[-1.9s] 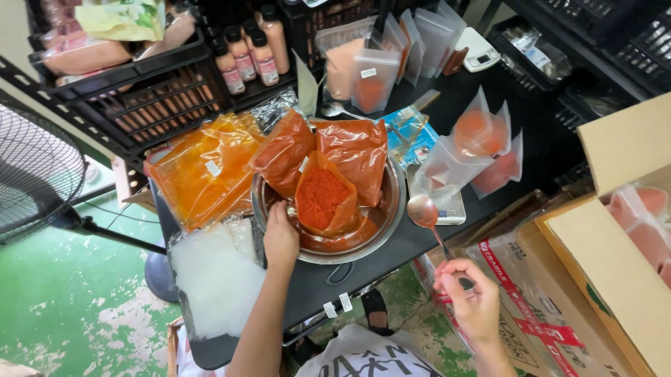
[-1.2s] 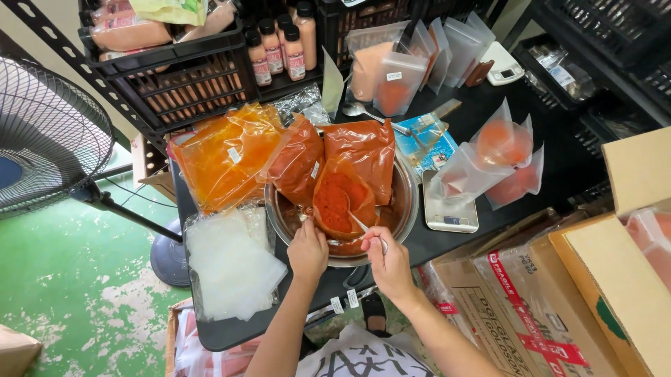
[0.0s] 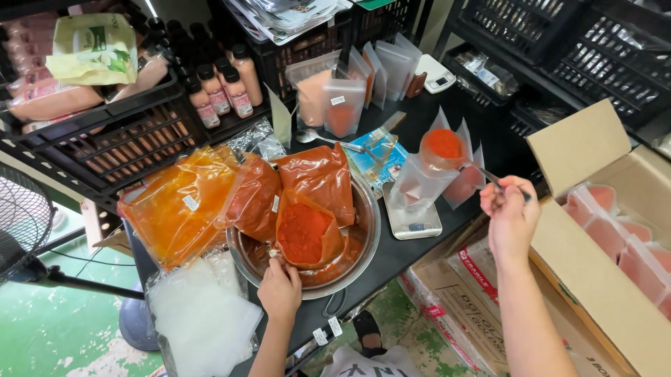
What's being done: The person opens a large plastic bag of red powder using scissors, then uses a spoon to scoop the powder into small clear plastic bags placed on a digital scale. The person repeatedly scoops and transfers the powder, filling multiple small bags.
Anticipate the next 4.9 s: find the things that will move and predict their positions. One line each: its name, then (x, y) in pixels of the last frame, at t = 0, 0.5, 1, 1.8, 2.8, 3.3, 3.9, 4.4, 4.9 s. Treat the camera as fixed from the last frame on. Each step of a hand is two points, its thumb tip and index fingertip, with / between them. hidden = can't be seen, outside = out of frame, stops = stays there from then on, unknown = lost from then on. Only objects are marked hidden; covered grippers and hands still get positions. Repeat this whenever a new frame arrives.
metal spoon: (470, 165) (461, 172) (471, 165) (475, 160) (330, 230) (332, 239) (340, 229) (324, 228) (337, 233)
translucent plastic funnel: (441, 155) (441, 155) (441, 155) (434, 158) (253, 281) (275, 278) (291, 260) (285, 264) (280, 268)
small clear plastic pouch: (417, 188) (417, 188) (417, 188) (418, 185) (298, 325) (294, 349) (299, 339) stops
left hand: (287, 266)/(283, 267) (287, 266)/(283, 267) (371, 257)/(360, 254) (445, 181)/(413, 151) (291, 307)/(238, 269) (305, 303)/(250, 275) (315, 292)/(264, 258) (314, 291)/(260, 260) (308, 294)/(254, 267)
right hand: (511, 187)/(501, 186) (476, 185)/(466, 180) (500, 172)/(483, 173) (491, 175)/(477, 176) (365, 241)/(353, 234) (365, 240)/(350, 239) (393, 223)/(373, 224) (338, 240)/(331, 235) (378, 228)/(362, 228)

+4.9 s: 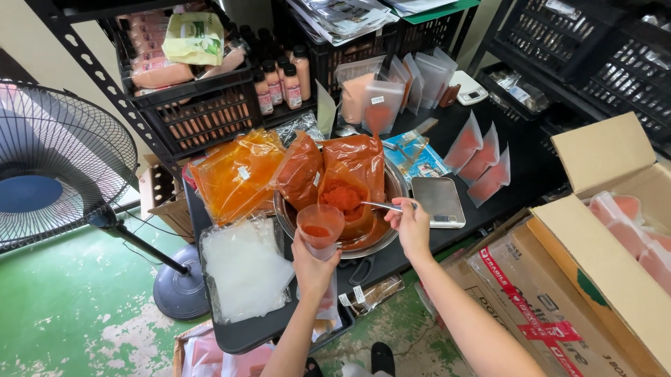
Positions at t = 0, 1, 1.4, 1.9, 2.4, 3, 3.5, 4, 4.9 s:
metal spoon: (370, 204) (360, 204) (357, 205) (344, 199) (354, 190) (354, 197) (366, 200) (365, 193) (355, 199)
translucent plastic funnel: (320, 225) (314, 226) (313, 227) (309, 228) (311, 228) (309, 230) (309, 229) (312, 229) (308, 233)
left hand: (341, 251)/(297, 224) (340, 248)/(293, 224) (341, 249)/(294, 225) (336, 249)/(288, 227) (338, 249)/(290, 227) (337, 250)/(288, 228) (337, 250)/(286, 228) (338, 250)/(289, 228) (335, 255)/(285, 233)
right hand: (406, 203)/(393, 202) (392, 192)/(380, 200) (377, 183)/(374, 196) (353, 209)/(353, 206) (374, 172)/(369, 180) (379, 184)/(371, 193) (391, 184)/(387, 192) (377, 182)/(375, 187) (365, 203)/(364, 202)

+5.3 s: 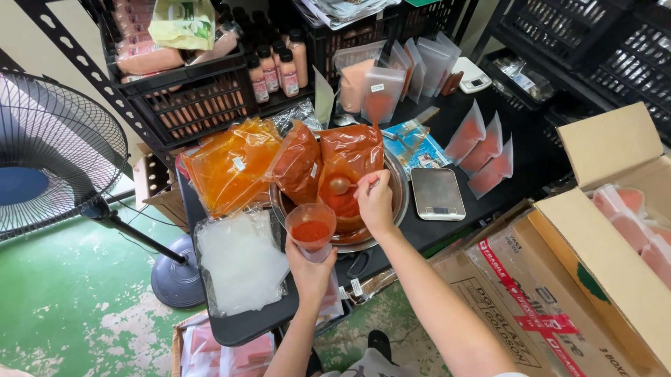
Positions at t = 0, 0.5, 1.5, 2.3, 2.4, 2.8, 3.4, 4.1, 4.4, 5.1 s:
metal spoon: (349, 185) (352, 189) (354, 197) (367, 187) (360, 200) (359, 212) (372, 206) (435, 235) (489, 213) (533, 131)
translucent plastic funnel: (310, 227) (309, 227) (311, 227) (309, 226) (309, 226) (306, 226) (326, 218) (392, 225) (438, 210) (478, 140)
small clear plastic pouch: (330, 291) (331, 292) (332, 291) (332, 291) (330, 291) (327, 290) (333, 279) (383, 260) (424, 254) (459, 172)
left hand: (338, 248)/(289, 226) (337, 247)/(288, 226) (340, 248)/(290, 226) (339, 248)/(289, 225) (336, 249)/(288, 226) (334, 249)/(286, 227) (348, 242)/(303, 216) (407, 256)/(366, 210) (449, 240)/(413, 189) (491, 163)/(457, 126)
right hand: (367, 177)/(369, 182) (371, 178)/(371, 181) (370, 188)/(375, 195) (375, 199)/(378, 210) (366, 215)/(368, 225) (384, 212)/(388, 221) (408, 206)/(418, 217) (489, 233)/(494, 234) (531, 237)/(532, 237) (548, 138)/(539, 135)

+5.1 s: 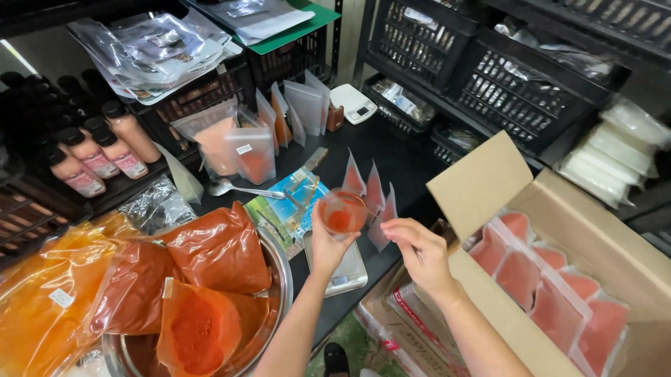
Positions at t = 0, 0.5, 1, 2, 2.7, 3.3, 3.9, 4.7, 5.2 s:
metal spoon: (375, 224) (358, 222) (219, 309) (209, 355) (306, 254) (335, 231) (196, 325) (183, 334) (200, 331)
small clear plastic pouch: (338, 243) (334, 240) (320, 244) stops
large open bag of red powder: (201, 330) (201, 330) (201, 330) (193, 329) (193, 327) (205, 315) (217, 295) (217, 293) (222, 291)
left hand: (363, 234)/(318, 197) (353, 241)/(306, 189) (134, 314)/(94, 298) (122, 353)/(143, 321) outside/(136, 346) (165, 360)/(155, 343) (181, 331)/(169, 319) (192, 338)/(174, 315) (194, 337)/(175, 316)
right hand: (393, 230)/(381, 231) (376, 232)/(366, 234) (285, 295)/(269, 308) (268, 351)/(257, 366) (368, 271)/(356, 281) (358, 248)/(348, 241) (207, 340)/(205, 344) (197, 344)/(195, 340) (224, 326)/(235, 329)

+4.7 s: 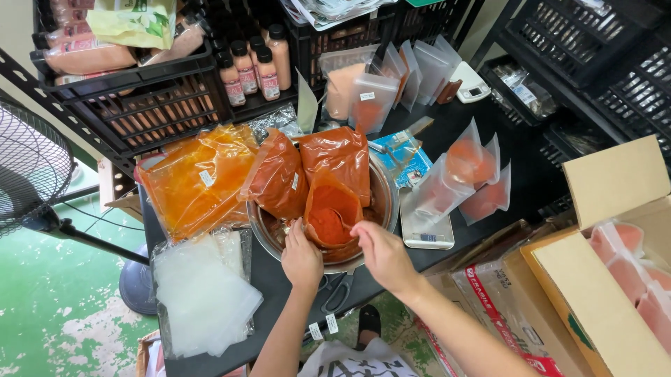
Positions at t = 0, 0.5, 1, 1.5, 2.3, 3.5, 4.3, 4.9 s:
metal spoon: (343, 223) (344, 229) (358, 216) (364, 215) (358, 211) (330, 206) (335, 210) (338, 213)
left hand: (306, 243)/(298, 219) (307, 243)/(298, 220) (308, 242)/(299, 220) (313, 245)/(303, 220) (343, 254)/(303, 214) stops
right hand: (356, 233)/(349, 232) (365, 231)/(373, 237) (376, 213)/(382, 220) (376, 206)/(382, 210) (376, 200)/(385, 201) (324, 187)/(330, 189) (359, 222)/(366, 233) (364, 218)/(360, 212)

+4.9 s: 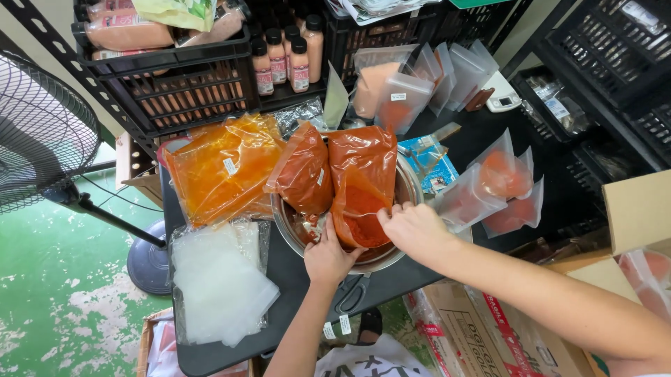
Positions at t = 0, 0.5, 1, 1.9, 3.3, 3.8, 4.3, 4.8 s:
metal spoon: (367, 214) (371, 210) (375, 206) (369, 209) hidden (380, 201) (373, 234) (391, 234)
right hand: (394, 221)/(389, 215) (398, 210)/(402, 221) (393, 198)/(396, 207) (394, 217)/(385, 215) (391, 207)/(389, 203) (397, 199)/(404, 206) (384, 239)/(387, 241) (436, 241)/(420, 240)

